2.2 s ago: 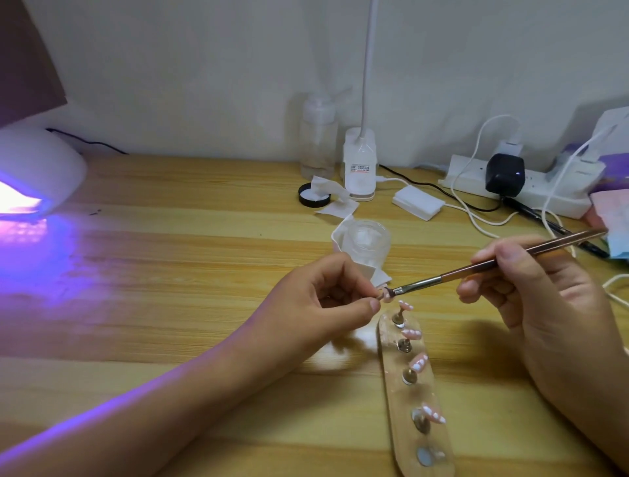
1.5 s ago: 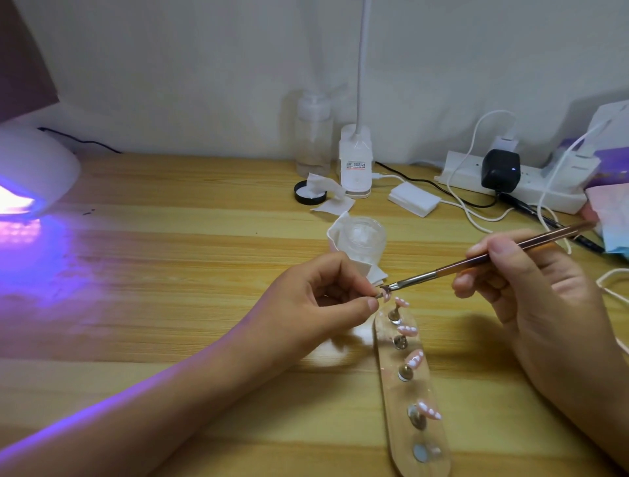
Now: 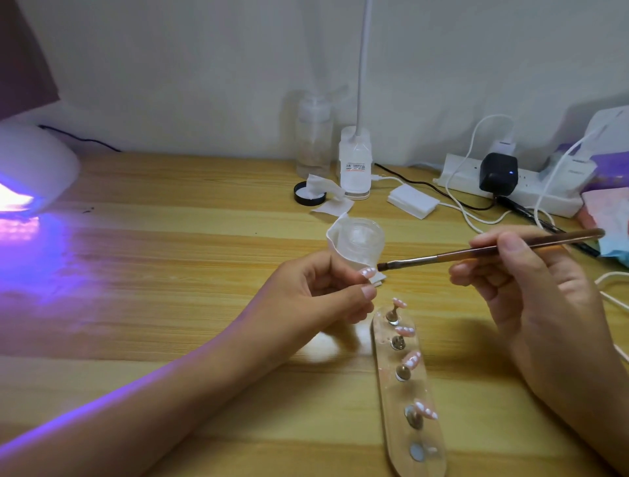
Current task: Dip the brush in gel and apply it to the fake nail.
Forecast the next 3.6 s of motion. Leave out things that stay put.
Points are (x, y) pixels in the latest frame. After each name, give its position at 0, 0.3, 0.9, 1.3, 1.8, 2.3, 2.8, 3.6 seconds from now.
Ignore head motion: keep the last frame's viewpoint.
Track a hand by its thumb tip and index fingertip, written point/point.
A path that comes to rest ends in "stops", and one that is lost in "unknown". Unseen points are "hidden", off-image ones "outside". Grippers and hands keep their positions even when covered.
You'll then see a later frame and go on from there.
brown-handled nail brush: (491, 250) (476, 254) (499, 259) (504, 271) (497, 270) (508, 259) (503, 269) (513, 249)
pink fake nail on metal stand: (369, 273) (367, 274) (375, 277) (373, 285) (367, 279) (373, 278) (379, 283) (433, 473)
left hand: (376, 294)/(367, 292) (375, 293)/(370, 293) (371, 296)/(370, 293) (369, 298)/(367, 302) (375, 297)/(365, 304) (373, 293)/(384, 290) (375, 294)/(384, 293) (436, 441)/(407, 433)
right hand: (515, 241)/(479, 242) (494, 244)/(461, 246) (508, 259)/(483, 250) (506, 271)/(483, 270) (503, 266)/(479, 259) (519, 257)/(498, 249) (507, 253)/(489, 264) (523, 235)/(510, 241)

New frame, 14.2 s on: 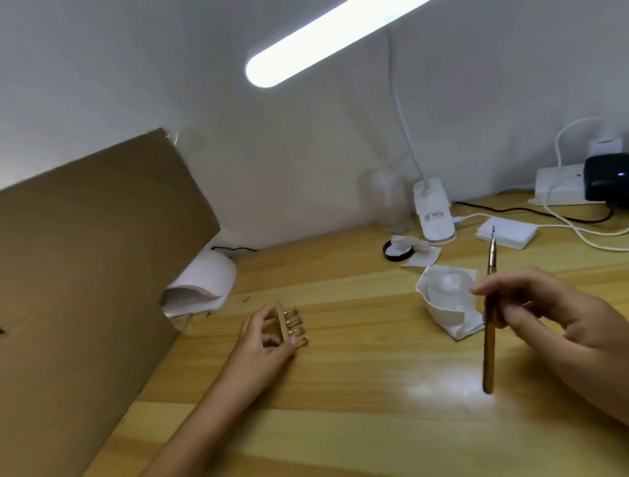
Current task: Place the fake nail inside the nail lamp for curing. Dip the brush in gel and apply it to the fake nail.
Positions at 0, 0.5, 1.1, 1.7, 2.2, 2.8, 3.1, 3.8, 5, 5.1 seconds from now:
brown-handled nail brush: (490, 310) (580, 275) (576, 245) outside (609, 334) (564, 414) (554, 271) (544, 289) (579, 255) (574, 256)
cardboard strip nail holder: (288, 328) (468, 393) (538, 389) (533, 409) (534, 417) (510, 444) stops
clear gel jar wrapped in tissue: (450, 297) (450, 297) (450, 297) (450, 297) (450, 297) (450, 297) (450, 297) (463, 297) (444, 292) (444, 292)
pink fake nail on metal stand: hidden (435, 426) (491, 389) (475, 374) (478, 380) (473, 352) (405, 289) (427, 296) (455, 322) (466, 330)
pink fake nail on metal stand: hidden (455, 409) (513, 377) (499, 376) (504, 386) (497, 398) stops
left hand: (298, 337)/(278, 301) (426, 409)/(452, 386) (509, 426)/(497, 393) (481, 396)/(478, 390) (485, 395)/(481, 388) (479, 369)/(476, 366) (429, 302)/(422, 296) (438, 307)/(447, 303) (462, 341)/(466, 337) (465, 345)/(475, 341)
right hand: (491, 302)/(472, 292) (554, 254)/(527, 263) (575, 236)/(560, 242) (617, 256)/(582, 270) (582, 296)/(551, 302) (548, 351)/(526, 365) (571, 233)/(545, 264) (528, 294)/(501, 287) (588, 237)/(558, 250) (576, 243)/(561, 252)

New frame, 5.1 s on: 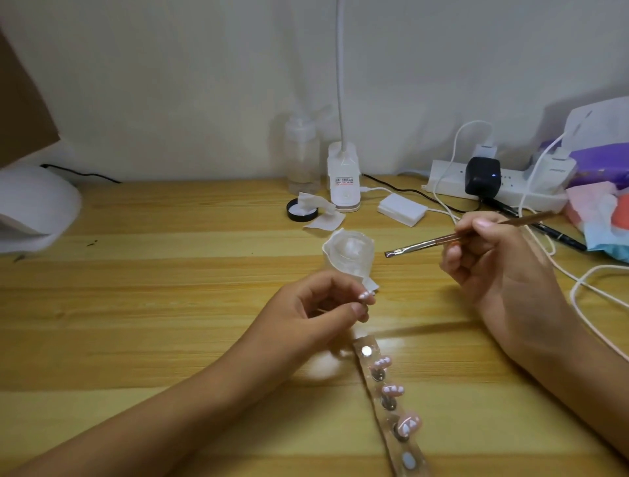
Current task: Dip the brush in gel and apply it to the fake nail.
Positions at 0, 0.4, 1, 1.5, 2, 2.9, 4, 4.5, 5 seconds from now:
brown-handled nail brush: (469, 233) (461, 246) (451, 255) (455, 254) (457, 247) (462, 245) (450, 258) (450, 256) (457, 250)
left hand: (362, 311)/(372, 307) (369, 313)/(373, 304) (376, 320)/(372, 312) (369, 317)/(367, 312) (370, 316)/(373, 308) (368, 306)/(372, 299) (363, 311)/(371, 314) (368, 314)/(365, 318) (363, 310)/(359, 308)
right hand: (471, 222)/(462, 227) (456, 241)/(454, 242) (441, 249)/(440, 251) (450, 250)/(443, 252) (441, 238)/(442, 244) (460, 231)/(454, 242) (445, 252)/(437, 257) (435, 246)/(434, 253) (453, 244)/(443, 248)

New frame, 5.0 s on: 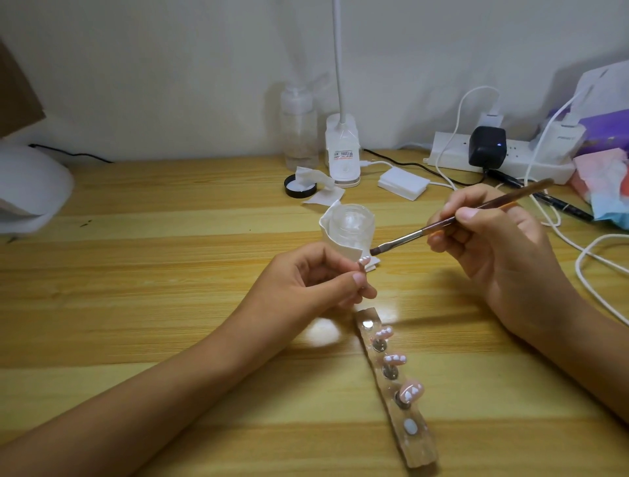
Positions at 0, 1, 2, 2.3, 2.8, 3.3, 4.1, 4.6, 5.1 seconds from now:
brown-handled nail brush: (461, 217) (471, 209) (460, 201) (457, 205) (463, 194) (456, 203) (440, 217) (435, 235) (417, 257)
cardboard strip nail holder: (394, 385) (394, 385) (407, 376) (411, 377) (407, 372) stops
clear gel jar wrapped in tissue: (350, 228) (350, 228) (350, 228) (350, 228) (350, 228) (350, 228) (361, 233) (358, 237) (362, 244)
pink fake nail on metal stand: (365, 262) (369, 305) (392, 299) stops
pink fake nail on metal stand: (383, 333) (383, 333) (401, 324) (405, 324) (333, 245) (299, 212) (322, 227) (334, 235) (335, 235)
left hand: (364, 281)/(360, 280) (369, 321)/(368, 317) (399, 332)/(394, 329) (411, 341)/(398, 321) (347, 263)/(340, 266) (319, 224)/(316, 219) (331, 238)/(340, 242) (342, 250)/(355, 241) (341, 247)/(357, 238)
right hand: (457, 213)/(447, 216) (461, 206)/(449, 206) (460, 197)/(441, 192) (453, 201)/(441, 196) (465, 199)/(453, 186) (458, 203)/(438, 197) (439, 217)/(411, 214) (432, 233)/(401, 232) (410, 255)/(388, 253)

